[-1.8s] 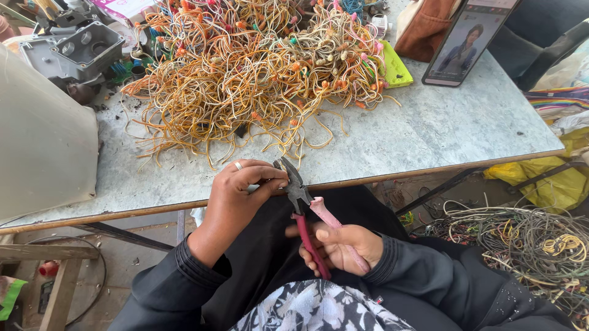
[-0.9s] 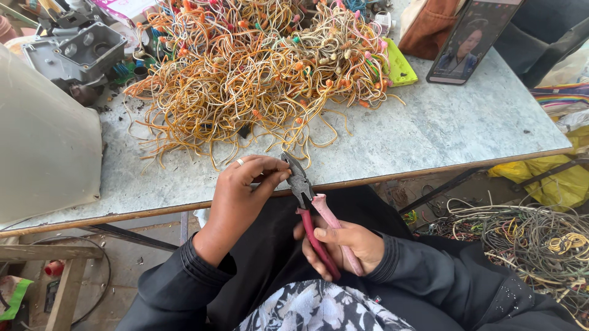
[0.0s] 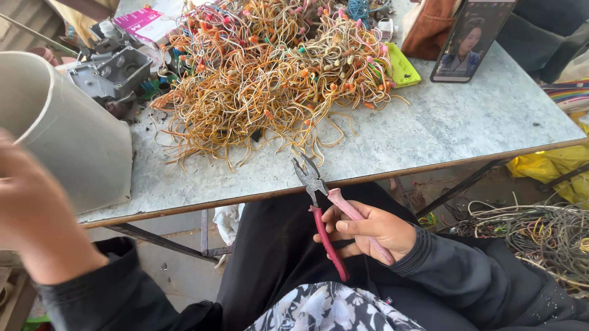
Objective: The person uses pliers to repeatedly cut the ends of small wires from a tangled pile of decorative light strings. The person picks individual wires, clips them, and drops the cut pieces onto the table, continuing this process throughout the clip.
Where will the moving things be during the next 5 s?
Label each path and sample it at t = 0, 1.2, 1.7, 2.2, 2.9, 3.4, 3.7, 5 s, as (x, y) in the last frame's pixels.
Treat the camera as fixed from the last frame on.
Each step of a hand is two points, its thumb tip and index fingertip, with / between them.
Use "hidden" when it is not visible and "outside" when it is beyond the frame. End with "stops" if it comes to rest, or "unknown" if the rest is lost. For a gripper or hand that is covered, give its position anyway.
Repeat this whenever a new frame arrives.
left hand: (49, 141)/(56, 122) (280, 167)/(284, 157) (285, 177)/(290, 165) (292, 179)/(295, 167) (294, 177)/(294, 167) (294, 177)/(295, 167) (295, 177)/(294, 168) (288, 170)/(288, 160)
right hand: (341, 225)/(327, 219) (329, 226)/(318, 217) (334, 221)/(319, 209) (331, 218)/(316, 206) (327, 220)/(313, 203) (330, 219)/(313, 206) (331, 217)/(315, 203) (326, 217)/(315, 217)

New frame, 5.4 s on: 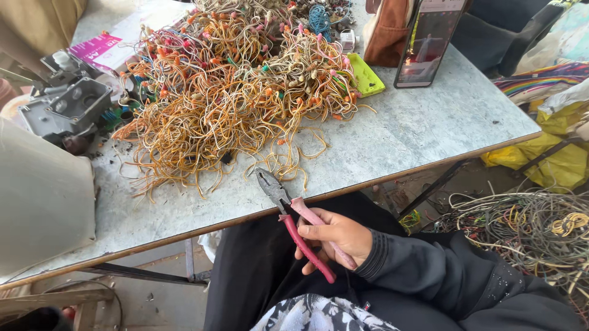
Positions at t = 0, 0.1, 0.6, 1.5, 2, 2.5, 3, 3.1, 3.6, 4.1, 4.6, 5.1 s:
pliers with red and pink handles: (292, 212) (291, 211) (293, 210) (290, 208) (288, 214) (283, 212) (282, 215) (280, 215) (283, 215) (285, 216) (282, 211) (281, 206)
right hand: (302, 228)/(300, 228) (302, 227)/(300, 229) (305, 225)/(307, 229) (307, 223)/(298, 222) (309, 226)/(291, 220) (306, 224)/(290, 217) (305, 229)/(285, 213) (302, 235)/(283, 219) (299, 231)/(281, 232) (296, 225)/(284, 247) (294, 219)/(296, 255) (296, 217)/(286, 236)

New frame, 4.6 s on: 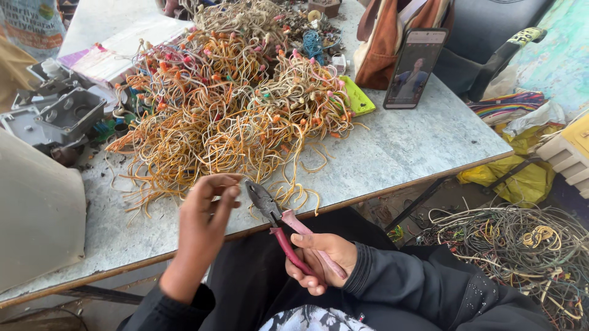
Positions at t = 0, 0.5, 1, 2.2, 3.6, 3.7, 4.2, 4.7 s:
pliers with red and pink handles: (283, 225) (282, 221) (286, 222) (326, 170) (321, 175) stops
right hand: (295, 233)/(297, 270) (297, 231)/(287, 251) (299, 235)/(290, 242) (346, 180)/(325, 187) (337, 187)/(316, 193) stops

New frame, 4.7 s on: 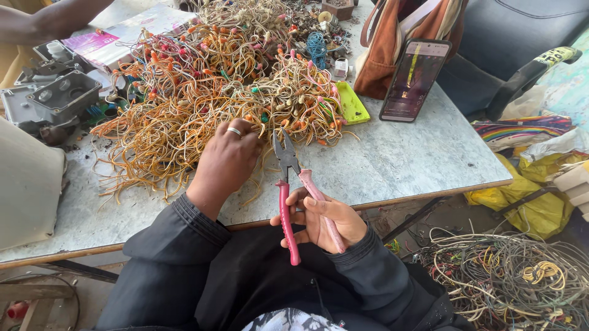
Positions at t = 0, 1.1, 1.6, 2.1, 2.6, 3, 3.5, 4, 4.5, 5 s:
pliers with red and pink handles: (294, 182) (289, 188) (283, 197) (278, 209) (263, 220) (263, 221) (270, 220) stops
short yellow wire with small bulb: hidden (234, 143) (256, 143) (254, 157) (244, 185) (247, 184) (249, 181) (251, 186) stops
left hand: (259, 149)/(258, 141) (244, 138)/(245, 133) (254, 144)/(254, 134) (252, 162)/(252, 152) (239, 190)/(241, 180) (243, 189)/(245, 180) (244, 189)/(245, 180) (247, 191)/(246, 180) (250, 192)/(251, 183) (252, 198)/(251, 186)
right hand: (310, 199)/(290, 202) (306, 205)/(285, 207) (300, 214)/(281, 214) (305, 215)/(278, 211) (283, 226)/(265, 229) (277, 228)/(264, 241) (283, 242)/(270, 227) (284, 241)/(270, 235) (285, 238)/(271, 233) (285, 243)/(271, 228)

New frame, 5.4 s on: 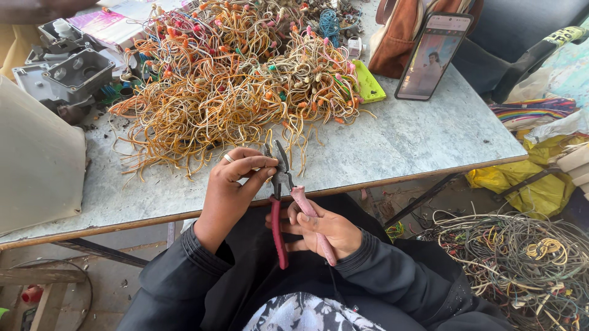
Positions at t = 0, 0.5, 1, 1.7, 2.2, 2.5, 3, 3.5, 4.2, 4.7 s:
pliers with red and pink handles: (286, 199) (290, 197) (289, 198) (292, 195) (298, 195) (289, 202) (287, 206) (311, 151) (460, 51) (451, 74)
left hand: (273, 172)/(274, 162) (272, 169)/(275, 159) (271, 168)/(273, 158) (271, 168)/(274, 160) (267, 163)/(268, 155) (225, 154)/(224, 141) outside (261, 175)/(243, 144) (278, 181)/(271, 160) (279, 179)/(274, 161)
right hand: (302, 215)/(296, 219) (307, 207)/(299, 217) (303, 216)/(298, 218) (300, 211)/(293, 214) (302, 209)/(296, 216) (302, 222)/(289, 225) (300, 233)/(287, 234) (312, 188)/(307, 170) (431, 68)/(438, 37) (417, 96)/(425, 72)

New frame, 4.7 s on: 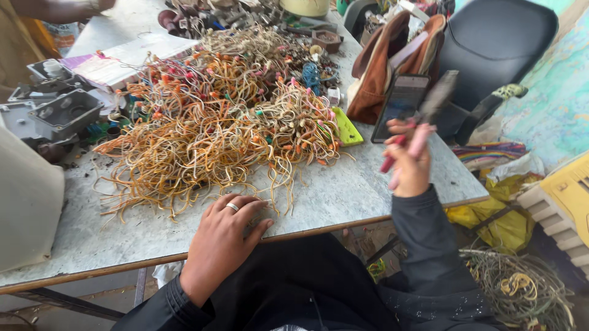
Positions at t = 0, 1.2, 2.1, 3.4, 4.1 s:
pliers with red and pink handles: (421, 127) (337, 161) (335, 160) (274, 234) (271, 223)
left hand: (269, 222)/(264, 204) (258, 153)/(268, 143) (257, 143)/(257, 135) (227, 180)/(225, 172) (228, 180)/(227, 172)
right hand: (393, 144)/(399, 124) (323, 187)/(322, 171) (323, 185)/(321, 167) (291, 251)/(261, 244) (286, 229)/(253, 226)

